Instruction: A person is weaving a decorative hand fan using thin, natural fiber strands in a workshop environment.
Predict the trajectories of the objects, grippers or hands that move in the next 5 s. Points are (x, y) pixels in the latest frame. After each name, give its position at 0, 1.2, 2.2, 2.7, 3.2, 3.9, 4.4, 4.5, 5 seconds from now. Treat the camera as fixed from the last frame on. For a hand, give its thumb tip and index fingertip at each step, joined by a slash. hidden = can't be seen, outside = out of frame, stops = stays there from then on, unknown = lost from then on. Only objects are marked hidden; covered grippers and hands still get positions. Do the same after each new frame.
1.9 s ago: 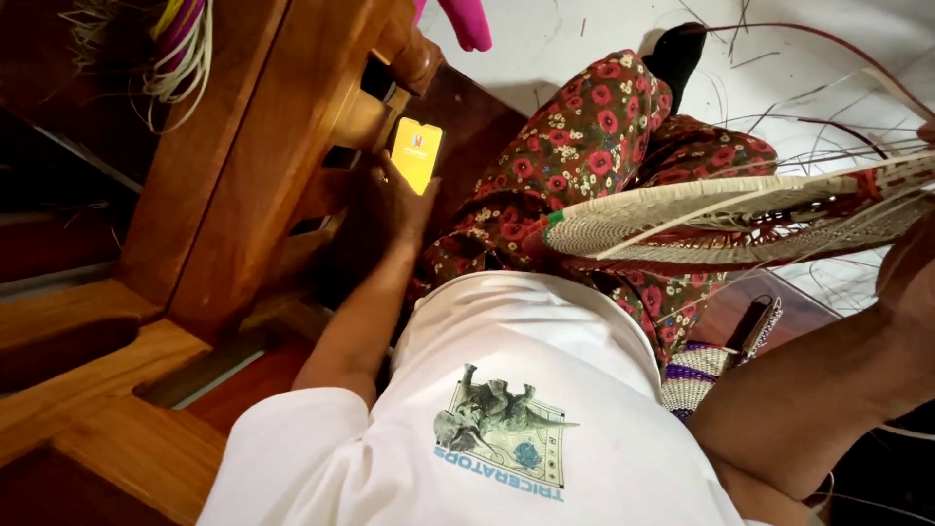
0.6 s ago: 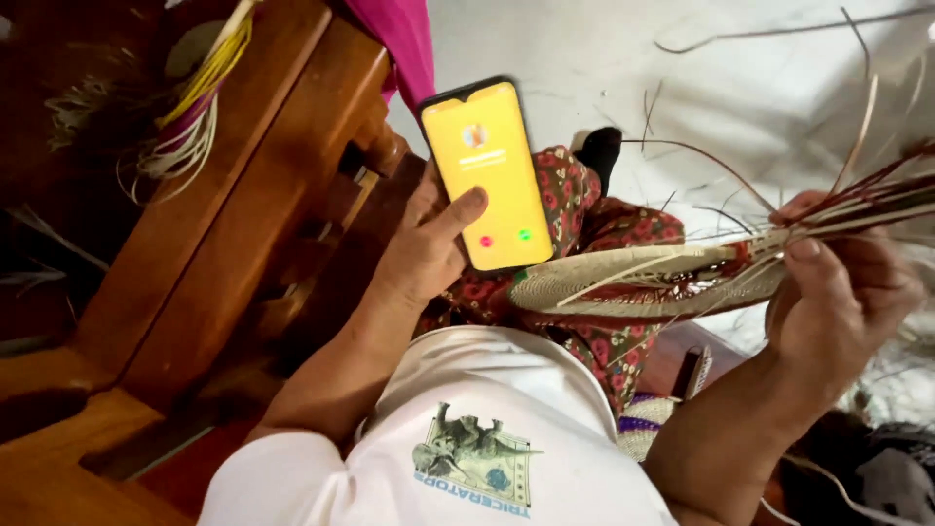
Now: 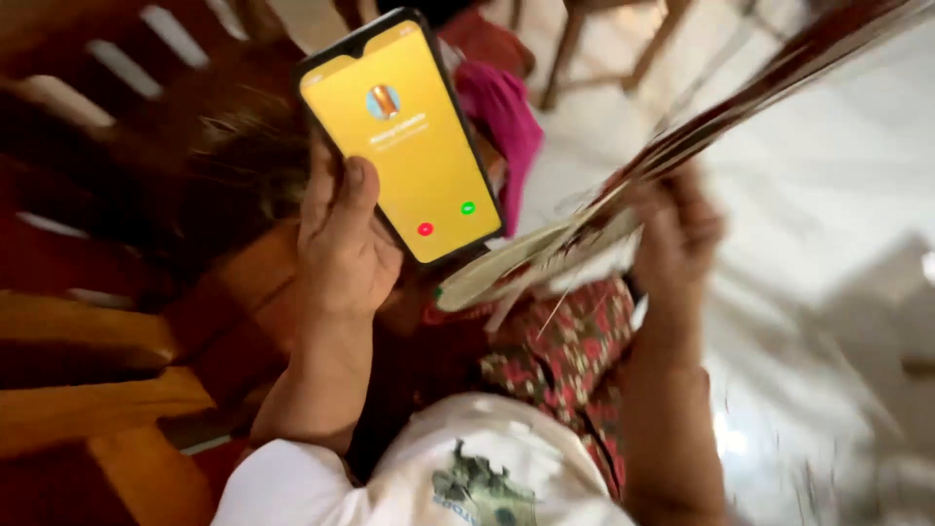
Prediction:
smartphone with yellow screen and black case: (405, 139) (519, 324) (451, 315) (578, 317) stops
cream and red woven fan with loose fiber strands: (548, 256) (471, 260) (738, 345) (694, 366) (721, 431) (682, 388) (783, 438) (811, 452) (854, 468)
left hand: (361, 164)/(338, 99) (525, 308)/(544, 285) (450, 298)/(459, 275) (731, 281)/(712, 275) (639, 280)/(649, 291) (632, 264)/(626, 263) (706, 274)/(698, 269) (718, 287)/(723, 282) (818, 351)/(806, 349)
right hand: (647, 191)/(647, 172) (595, 343)/(609, 337) (819, 401)/(842, 377) (786, 412)/(793, 387) (768, 387)/(787, 350) (782, 303)/(805, 280) (790, 385)/(856, 385) (796, 400)/(861, 387) (792, 351)/(780, 338)

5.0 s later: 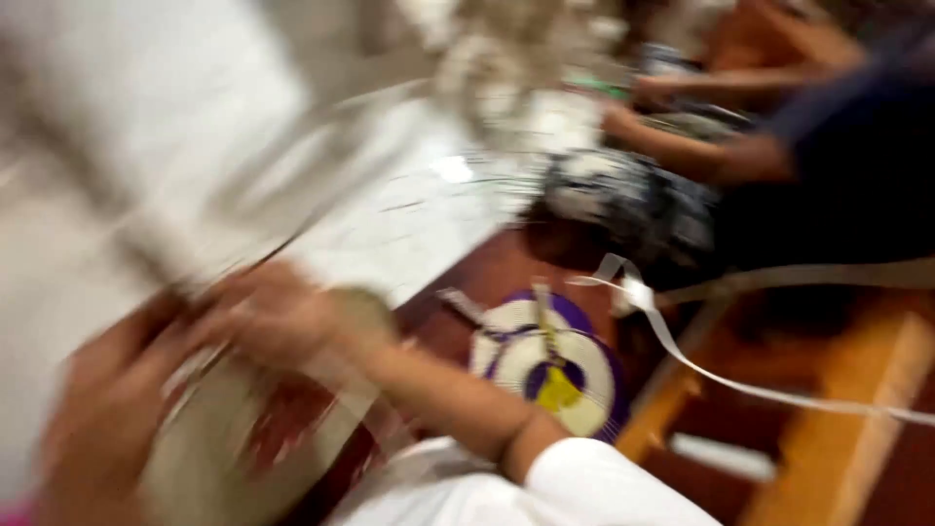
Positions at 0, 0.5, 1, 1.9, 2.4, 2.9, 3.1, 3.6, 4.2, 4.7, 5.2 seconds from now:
cream and red woven fan with loose fiber strands: (270, 421) (130, 509) (262, 415) outside outside outside outside (141, 517) (147, 515) (145, 415) (133, 339)
left hand: (205, 312)/(216, 304) (188, 321)/(212, 292) (282, 249)/(305, 234) (213, 315)/(227, 289) (203, 322)/(219, 301) (143, 335)/(154, 322) (150, 328)/(157, 318) (170, 323)/(174, 309) (137, 345)/(121, 311) (136, 307)/(145, 306) (140, 276)/(140, 260)
right hand: (217, 319)/(203, 321) (214, 331)/(223, 315) (321, 228)/(320, 214) (243, 327)/(249, 313) (231, 300)/(228, 286) (173, 352)/(154, 328) (188, 348)/(170, 342) (208, 337)/(194, 328) (234, 331)/(197, 339) (175, 311)/(162, 298) (166, 264)/(164, 255)

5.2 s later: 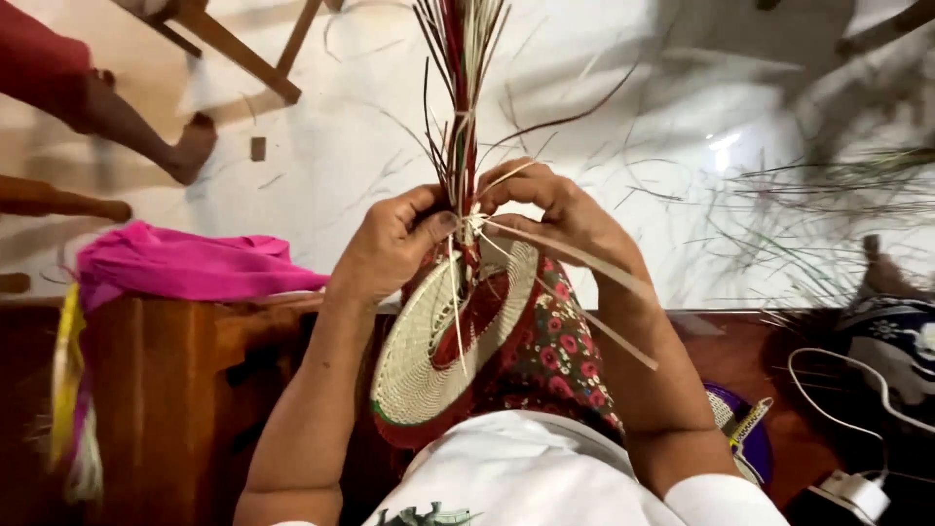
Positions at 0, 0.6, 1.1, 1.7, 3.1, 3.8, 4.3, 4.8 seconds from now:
cream and red woven fan with loose fiber strands: (454, 330) (434, 416) (418, 454) (417, 453) (434, 433) (446, 421) (445, 427) (450, 429)
left hand: (460, 220)/(466, 204) (434, 312)/(443, 309) (422, 331)/(428, 324) (408, 334)/(419, 339) (438, 342)/(450, 317) (449, 317)/(469, 294) (464, 312)/(483, 306) (468, 307)/(486, 309)
right hand: (484, 226)/(486, 216) (468, 344)/(472, 339) (459, 377)/(450, 372) (441, 369)/(436, 357) (469, 299)/(476, 292) (527, 296)/(530, 298) (529, 319)/(538, 300) (474, 319)/(477, 317)

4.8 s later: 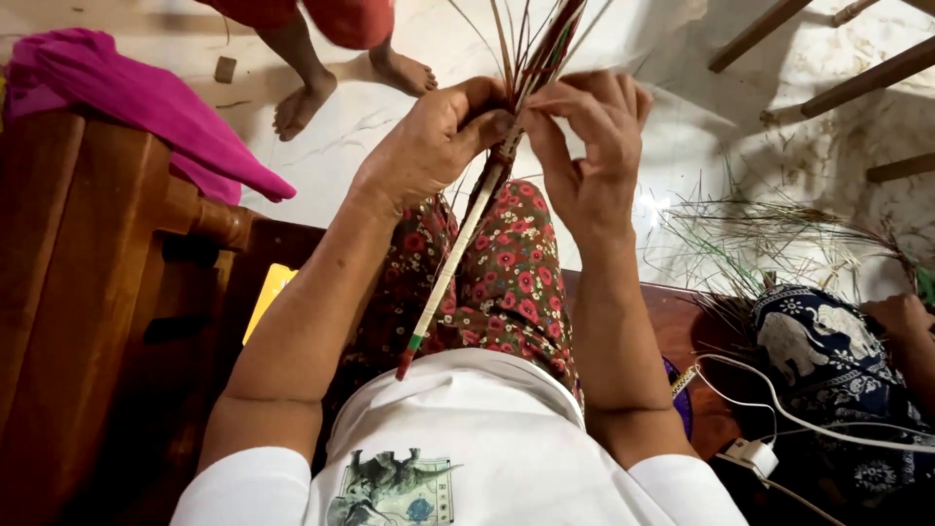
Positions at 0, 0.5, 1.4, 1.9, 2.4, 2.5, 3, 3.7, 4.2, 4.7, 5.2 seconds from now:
cream and red woven fan with loose fiber strands: (460, 248) (450, 250) (449, 262) (452, 270) (459, 266) (457, 263) (455, 267) (451, 269) (438, 273) (452, 266) (434, 260)
left hand: (507, 115)/(526, 119) (510, 127)/(520, 110) (509, 135)/(521, 113) (512, 152)/(530, 127) (514, 159)/(529, 129) (513, 159)/(527, 129) (515, 147)/(533, 137) (508, 147)/(498, 144) (501, 141)/(511, 138) (494, 149)/(510, 142) (466, 144)/(477, 141)
right hand: (522, 109)/(526, 107) (538, 155)/(538, 146) (474, 217)/(486, 216) (532, 162)/(541, 155) (544, 167)/(547, 170) (527, 186)/(531, 189) (515, 192)/(521, 187) (823, 158)/(776, 148) (489, 193)/(513, 190) (528, 140)/(528, 142) (492, 86)/(501, 72)

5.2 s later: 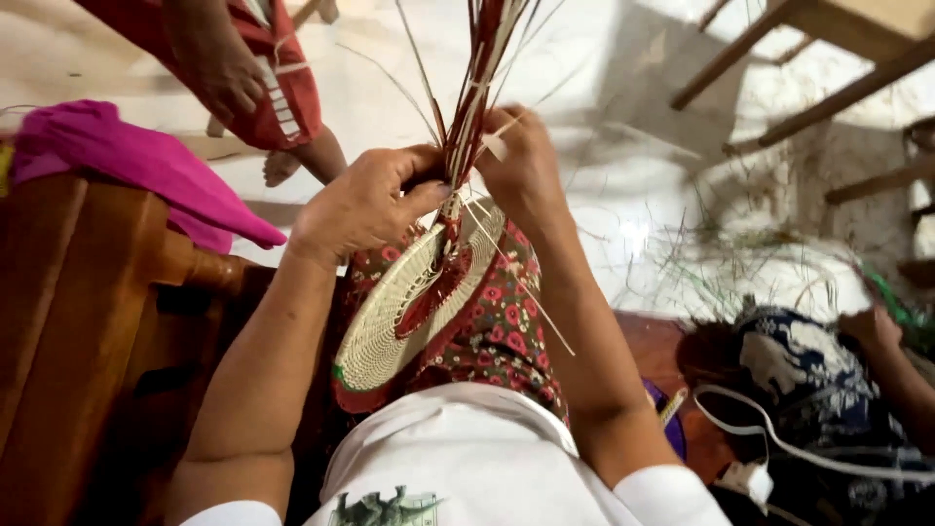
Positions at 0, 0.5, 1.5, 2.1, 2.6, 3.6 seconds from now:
cream and red woven fan with loose fiber strands: (421, 302) (410, 303) (412, 293) (400, 308) (445, 302) (456, 303)
left hand: (446, 195)/(455, 192) (433, 183)/(434, 180) (436, 185)/(448, 187) (449, 172)/(449, 164) (492, 191)/(506, 191) (493, 207)/(508, 195)
right hand: (467, 143)/(475, 130) (455, 163)/(450, 139) (453, 177)/(453, 174) (434, 242)/(421, 237) (472, 216)/(469, 195) (503, 176)/(507, 170)

